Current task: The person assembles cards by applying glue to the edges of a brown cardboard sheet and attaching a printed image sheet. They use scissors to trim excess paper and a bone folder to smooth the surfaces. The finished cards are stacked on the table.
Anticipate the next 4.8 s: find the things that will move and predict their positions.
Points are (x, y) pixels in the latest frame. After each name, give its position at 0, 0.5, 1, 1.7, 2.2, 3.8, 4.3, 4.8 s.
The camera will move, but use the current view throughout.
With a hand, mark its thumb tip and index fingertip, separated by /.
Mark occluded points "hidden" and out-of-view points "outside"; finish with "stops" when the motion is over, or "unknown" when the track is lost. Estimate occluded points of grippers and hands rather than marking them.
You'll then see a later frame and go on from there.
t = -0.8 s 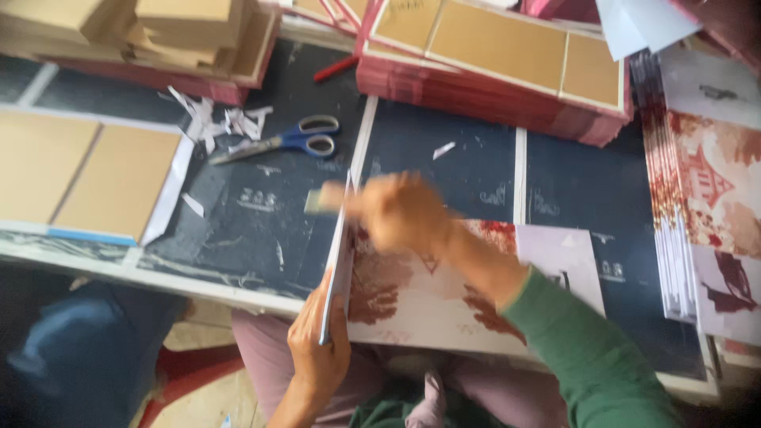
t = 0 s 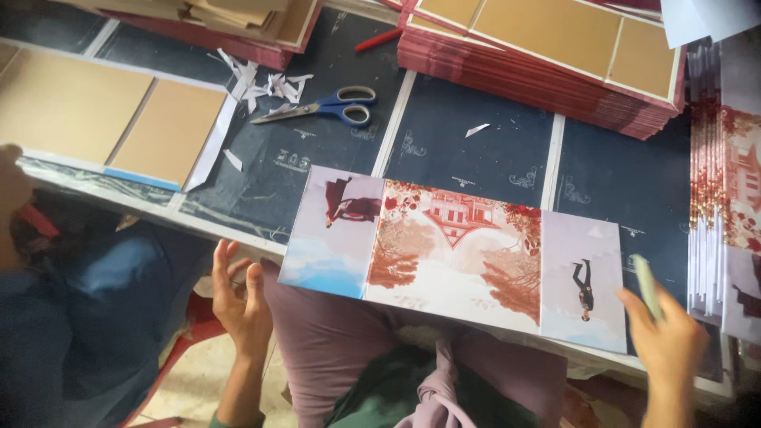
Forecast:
printed tri-fold card with house and couple: (454, 253) (461, 256) (463, 253) (459, 252) (440, 293) (759, 201) outside (760, 170)
pale green bone folder: (646, 287) (668, 341) (286, 264) (471, 321) (596, 359) outside outside outside
left hand: (262, 273)/(227, 250) (298, 285)/(262, 261) (320, 287)/(333, 303) (290, 274)/(303, 284) (285, 321)/(292, 300) unknown
right hand: (623, 299)/(645, 281) (660, 361)/(672, 350) (325, 261)/(296, 260) (456, 321)/(448, 319) (568, 354)/(562, 371) outside outside outside

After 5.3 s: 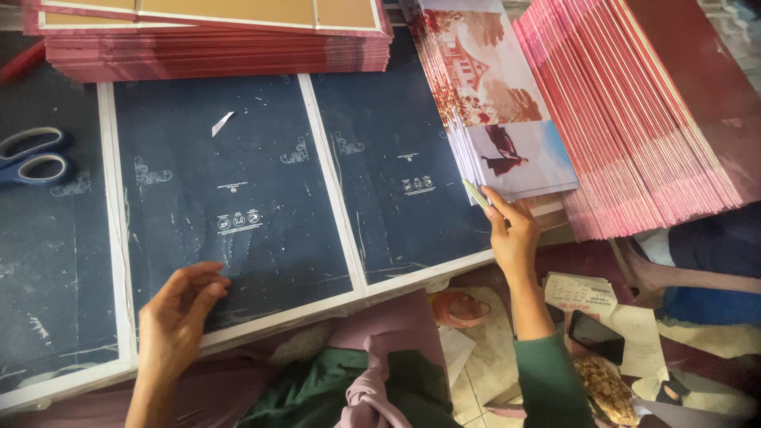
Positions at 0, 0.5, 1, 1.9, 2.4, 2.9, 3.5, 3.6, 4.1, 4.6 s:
pale green bone folder: (478, 195) (544, 181) (516, 179) hidden hidden hidden (404, 200) (395, 175) (389, 87) (389, 87)
brown cardboard panel with white and blue paper edges: hidden hidden hidden hidden hidden hidden hidden hidden (209, 234) (204, 152)
left hand: (219, 293)/(222, 275) (210, 289)/(212, 274) (192, 292)/(192, 277) (165, 282)/(177, 278) (170, 272)/(181, 268) (161, 276)/(187, 282) (2, 134)/outside (72, 187)/(18, 148) (223, 263)/(190, 198) (250, 206)/(234, 146)
right hand: (493, 214)/(487, 196) (531, 189)/(523, 205) (514, 193)/(516, 211) (518, 190)/(520, 189) (518, 163)/(520, 176) (519, 173)/(523, 170) (401, 213)/(413, 190) (393, 193)/(404, 172) (292, 219)/(265, 146) (303, 182)/(296, 131)

